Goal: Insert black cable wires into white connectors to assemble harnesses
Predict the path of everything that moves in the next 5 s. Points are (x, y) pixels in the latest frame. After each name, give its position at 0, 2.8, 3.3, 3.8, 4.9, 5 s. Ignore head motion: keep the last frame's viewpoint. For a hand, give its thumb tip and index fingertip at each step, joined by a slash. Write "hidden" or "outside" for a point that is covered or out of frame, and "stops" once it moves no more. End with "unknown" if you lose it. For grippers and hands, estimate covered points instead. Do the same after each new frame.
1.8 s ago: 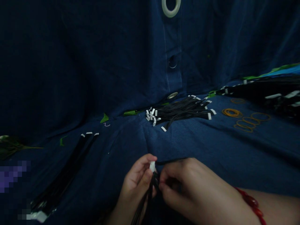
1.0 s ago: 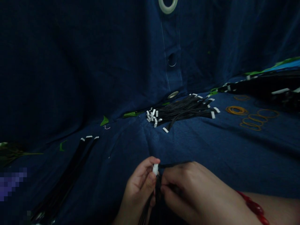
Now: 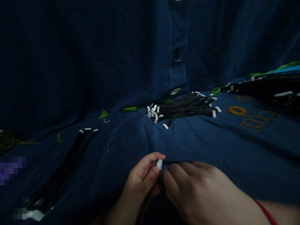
black wire harness with white connectors: (160, 173) (152, 172) (150, 171) (154, 172) stops
left hand: (163, 167)/(164, 156) (156, 166)/(151, 151) (154, 168)/(147, 152) (156, 170)/(153, 154) (155, 169)/(153, 156) (158, 171)/(153, 155)

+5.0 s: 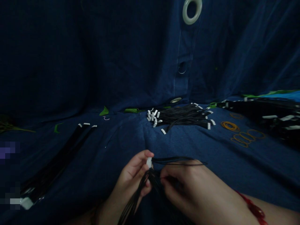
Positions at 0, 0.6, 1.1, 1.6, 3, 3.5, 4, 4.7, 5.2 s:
black wire harness with white connectors: (151, 172) (145, 166) (149, 171) (152, 174) (156, 178) (151, 170) (146, 165) (155, 174) (150, 168)
left hand: (155, 170)/(151, 156) (147, 160)/(145, 150) (150, 168)/(146, 153) (152, 173)/(150, 157) (157, 170)/(159, 163) (153, 164)/(153, 154) (152, 163)/(148, 149) (155, 166)/(156, 159) (152, 164)/(148, 150)
right hand: (169, 181)/(163, 190) (209, 120)/(209, 127) (174, 177)/(173, 189) (171, 175)/(176, 191) (178, 183)/(178, 198) (185, 172)/(182, 178) (193, 180)/(186, 197) (166, 186)/(162, 194) (199, 163)/(200, 183)

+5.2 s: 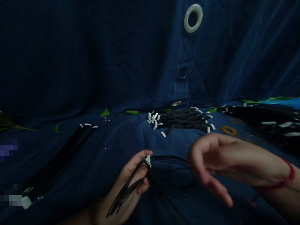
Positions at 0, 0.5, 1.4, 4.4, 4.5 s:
black wire harness with white connectors: (150, 169) (148, 168) (152, 177) (150, 174) (151, 174)
left hand: (152, 166)/(148, 152) (150, 165)/(146, 152) (150, 172)/(152, 163) unknown
right hand: (197, 166)/(198, 185) (184, 145)/(185, 153) (172, 180)/(174, 193) (162, 187)/(158, 200) (163, 184)/(158, 197)

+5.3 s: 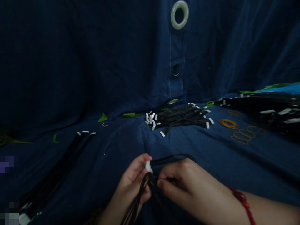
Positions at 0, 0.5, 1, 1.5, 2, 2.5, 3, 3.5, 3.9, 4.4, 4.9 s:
black wire harness with white connectors: (150, 175) (147, 169) (142, 169) (144, 172) (150, 180) (156, 186) (143, 171) (146, 175) (151, 176) (142, 172) (148, 182)
left hand: (151, 167)/(151, 157) (148, 166)/(145, 153) (142, 163)/(140, 151) (147, 170)/(141, 155) (152, 182)/(151, 164) (155, 183)/(156, 171) (146, 162)/(146, 153) (150, 168)/(148, 158) (151, 171)/(151, 160) (149, 168)/(149, 156) (148, 176)/(150, 164)
right hand: (161, 181)/(165, 195) (193, 193)/(172, 188) (219, 137)/(207, 154) (167, 175)/(165, 183) (166, 178)/(170, 192) (173, 195)/(165, 199) (192, 179)/(181, 174) (179, 203)/(170, 213) (170, 189)/(167, 198) (225, 104)/(210, 122) (178, 190)/(173, 207)

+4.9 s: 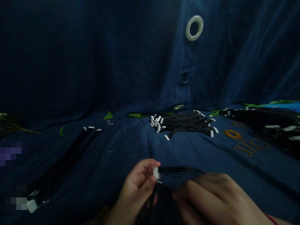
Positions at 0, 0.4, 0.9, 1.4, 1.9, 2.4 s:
black wire harness with white connectors: (157, 181) (159, 183) (162, 184) (154, 171) (152, 168) (156, 177)
left hand: (157, 175)/(157, 165) (160, 177)/(160, 168) (163, 179)/(164, 172) (158, 168)/(154, 154) (156, 166)/(151, 154) (159, 169)/(155, 159)
right hand: (189, 191)/(182, 206) (184, 188)/(182, 203) (183, 191)/(180, 201) (183, 162)/(183, 148) unknown

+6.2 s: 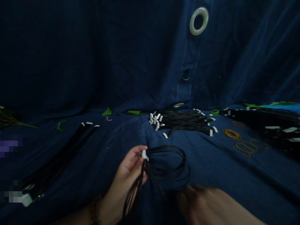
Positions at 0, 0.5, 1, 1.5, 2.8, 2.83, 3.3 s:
black wire harness with white connectors: (146, 162) (152, 172) (154, 172) (148, 166) (158, 181) (159, 181) (152, 166)
left hand: (152, 161)/(147, 149) (154, 163)/(154, 155) (157, 170)/(153, 156) (152, 166)/(147, 152) (159, 178)/(161, 171) (159, 178)/(161, 171) (153, 163)/(152, 154)

